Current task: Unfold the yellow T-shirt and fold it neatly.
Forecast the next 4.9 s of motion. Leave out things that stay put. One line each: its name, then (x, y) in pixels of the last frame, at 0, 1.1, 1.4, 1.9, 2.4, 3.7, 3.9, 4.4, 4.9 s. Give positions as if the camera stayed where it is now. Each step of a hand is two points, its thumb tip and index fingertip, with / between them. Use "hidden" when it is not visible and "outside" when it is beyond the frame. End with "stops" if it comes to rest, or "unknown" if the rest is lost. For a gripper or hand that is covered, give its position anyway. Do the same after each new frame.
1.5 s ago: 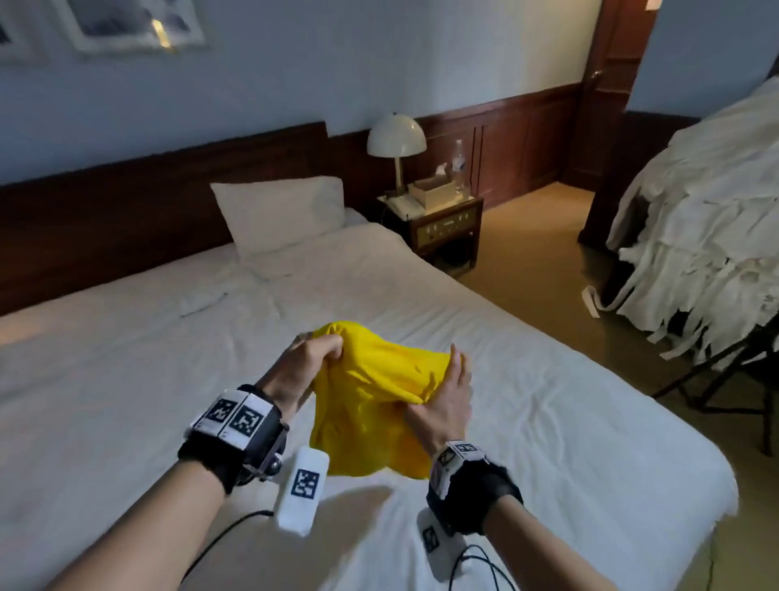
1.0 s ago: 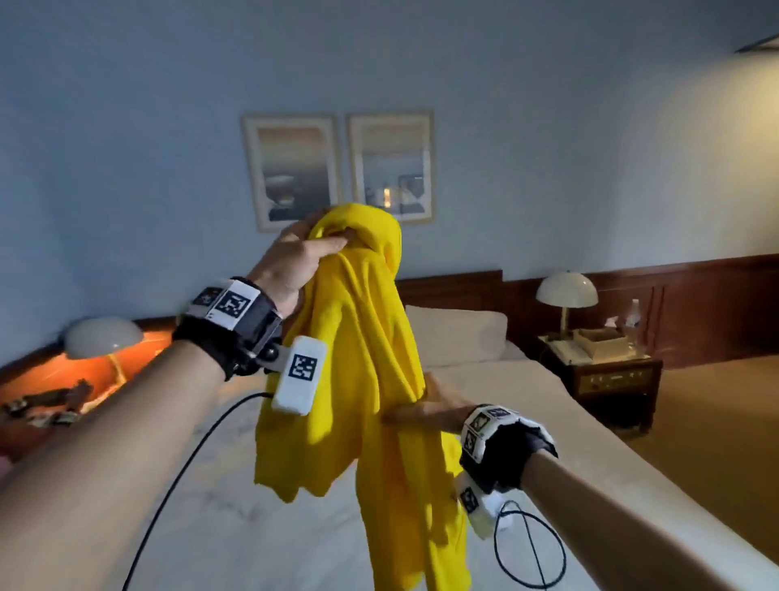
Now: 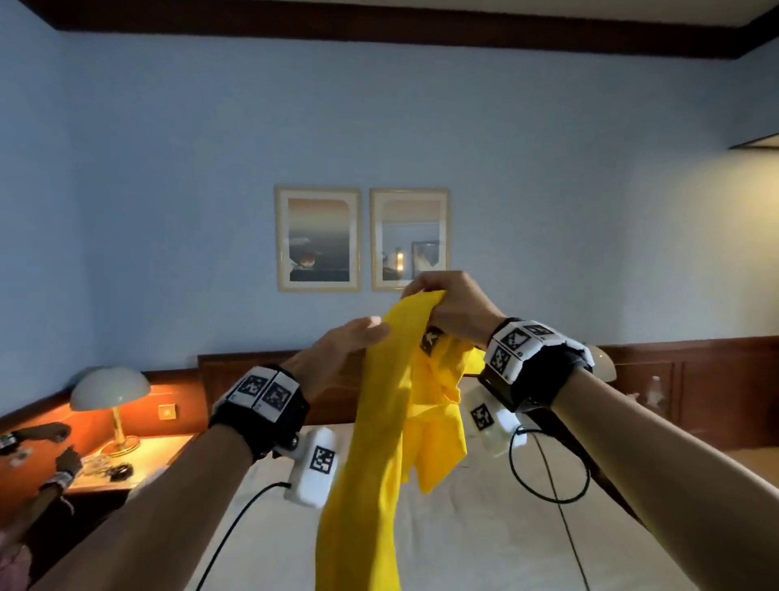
yellow T-shirt: (383, 433) (363, 462) (362, 459) (344, 461) (362, 507) outside outside outside outside
left hand: (395, 332)/(394, 338) (288, 287)/(289, 290) (272, 272)/(271, 275) (287, 295)/(256, 320) (265, 352)/(252, 372) outside outside outside outside
right hand: (415, 314)/(407, 307) (438, 333)/(435, 340) (413, 339)/(419, 305) (448, 294)/(446, 303) (457, 340)/(460, 343) outside outside outside outside

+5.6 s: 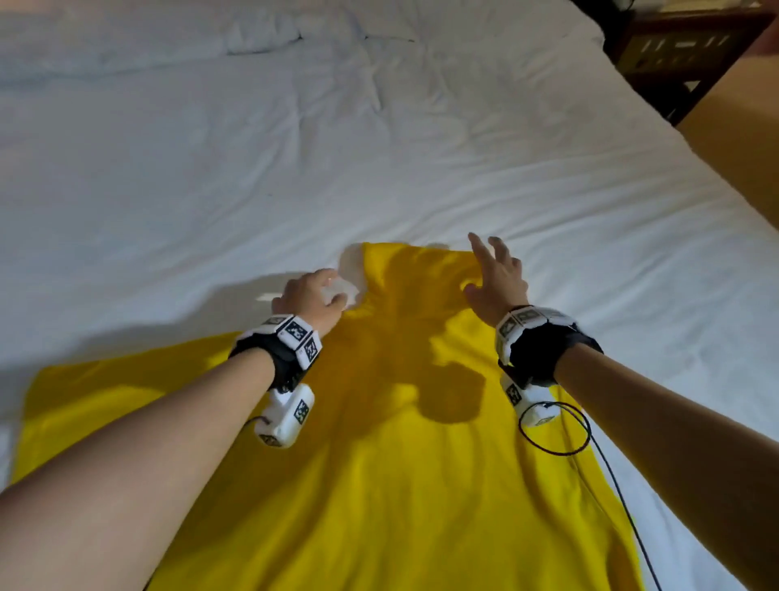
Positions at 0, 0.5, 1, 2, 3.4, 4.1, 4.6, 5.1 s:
yellow T-shirt: (347, 457) (311, 487) (303, 480) (347, 466) (278, 470) (278, 456) (266, 448) (266, 448)
left hand: (344, 296)/(340, 279) (90, 382)/(66, 387) (33, 353)/(30, 357) outside outside outside outside/(384, 536) (410, 452)/(377, 407)
right hand: (474, 291)/(469, 240) (260, 332)/(252, 320) (246, 313)/(236, 299) outside outside outside (591, 583)/(624, 534) (481, 432)/(505, 381)

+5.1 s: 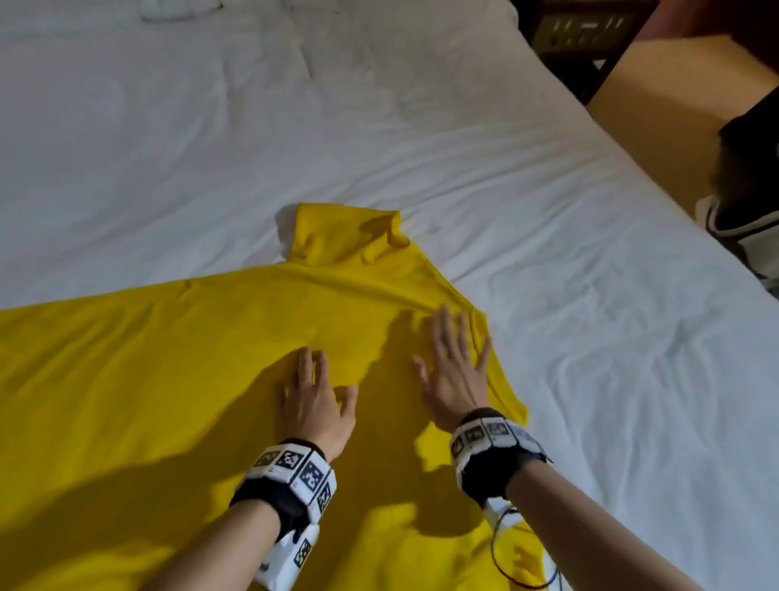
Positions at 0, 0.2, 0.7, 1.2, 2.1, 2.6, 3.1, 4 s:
yellow T-shirt: (231, 420) (231, 420) (276, 409) (282, 397) (294, 422) (294, 422) (294, 422) (250, 412)
left hand: (353, 381)/(322, 349) (327, 311)/(313, 332) (324, 202)/(297, 224) (295, 188)/(291, 181) (89, 313)/(58, 280) outside outside outside
right hand: (412, 355)/(431, 313) (436, 300)/(462, 282) (367, 207)/(386, 198) (387, 199)/(372, 164) (234, 385)/(246, 345) (213, 388)/(240, 339) (304, 574)/(329, 495) (481, 570)/(467, 537)

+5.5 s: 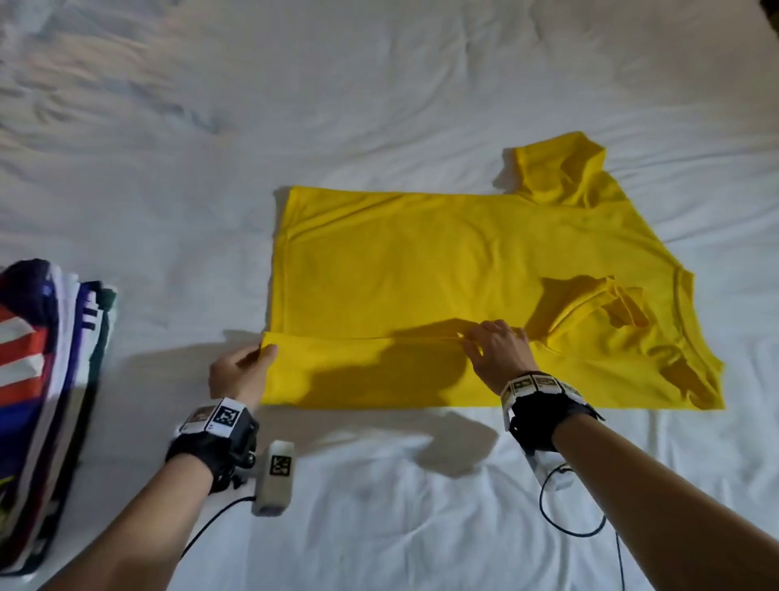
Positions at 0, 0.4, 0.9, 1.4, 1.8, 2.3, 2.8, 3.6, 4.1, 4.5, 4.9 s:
yellow T-shirt: (487, 292) (480, 293) (441, 295) (458, 301) (459, 297) (468, 300) (474, 295) (499, 287) (490, 285) (477, 290) (477, 290)
left hand: (276, 347)/(269, 349) (272, 355)/(260, 346) (541, 421)/(536, 384) (561, 410)/(530, 376) (598, 326)/(595, 286) (587, 274)/(566, 299) (584, 282)/(559, 279) (574, 350)/(593, 343) (563, 314)/(539, 280) (484, 194)/(480, 184) (474, 200)/(472, 195)
right hand: (465, 337)/(465, 339) (449, 357)/(456, 321) (681, 398)/(706, 368) (707, 398)/(703, 388) (625, 326)/(632, 305) (619, 271)/(631, 269) (651, 284)/(651, 292) (711, 340)/(683, 338) (599, 333)/(609, 301) (550, 165)/(538, 138) (576, 148)/(565, 155)

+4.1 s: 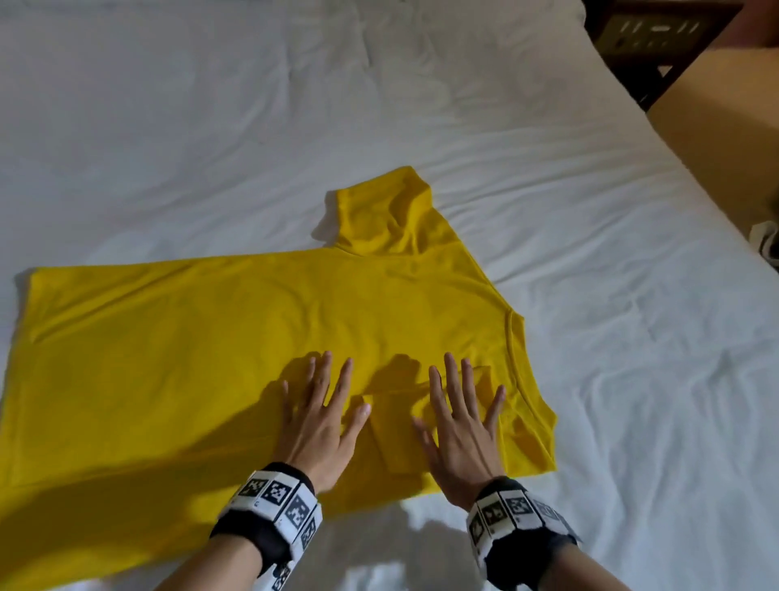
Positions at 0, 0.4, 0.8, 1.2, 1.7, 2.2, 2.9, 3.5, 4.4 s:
yellow T-shirt: (280, 378) (285, 373) (290, 370) (282, 397) (292, 417) (282, 421) (287, 420) stops
left hand: (367, 402)/(350, 355) (288, 255)/(289, 240) (285, 259)/(287, 252) (285, 309)/(291, 303) (323, 377)/(327, 352) (416, 481)/(398, 444) (373, 352)/(360, 342) (300, 349)/(303, 322) (14, 446)/(25, 434)
right hand: (414, 415)/(430, 368) (366, 212)/(353, 181) (394, 190)/(388, 196) (468, 314)/(461, 289) (441, 405)/(430, 396) (464, 423)/(463, 409) (475, 338)/(472, 319) (379, 373)/(398, 325) (277, 398)/(263, 383)

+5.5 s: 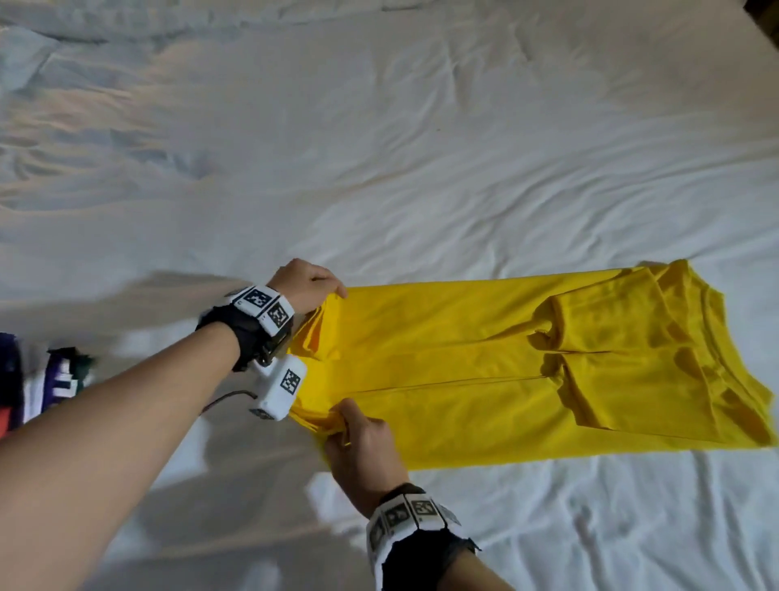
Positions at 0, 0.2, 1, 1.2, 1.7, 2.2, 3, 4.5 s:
yellow T-shirt: (517, 372) (555, 368) (612, 374) (625, 374) (612, 368) (543, 367) (522, 445) (474, 372)
left hand: (334, 285)/(346, 294) (413, 296)/(411, 296) (666, 278)/(663, 270) (693, 267)/(696, 266) (569, 288)/(541, 284) (440, 375)/(430, 389) (492, 379)/(474, 338) (398, 487)/(415, 463)
right hand: (333, 434)/(328, 421) (438, 420)/(427, 414) (727, 395)/(738, 387) (761, 399)/outside (683, 424)/(696, 446) (551, 457)/(562, 481) (559, 391)/(590, 360) (595, 478)/(574, 459)

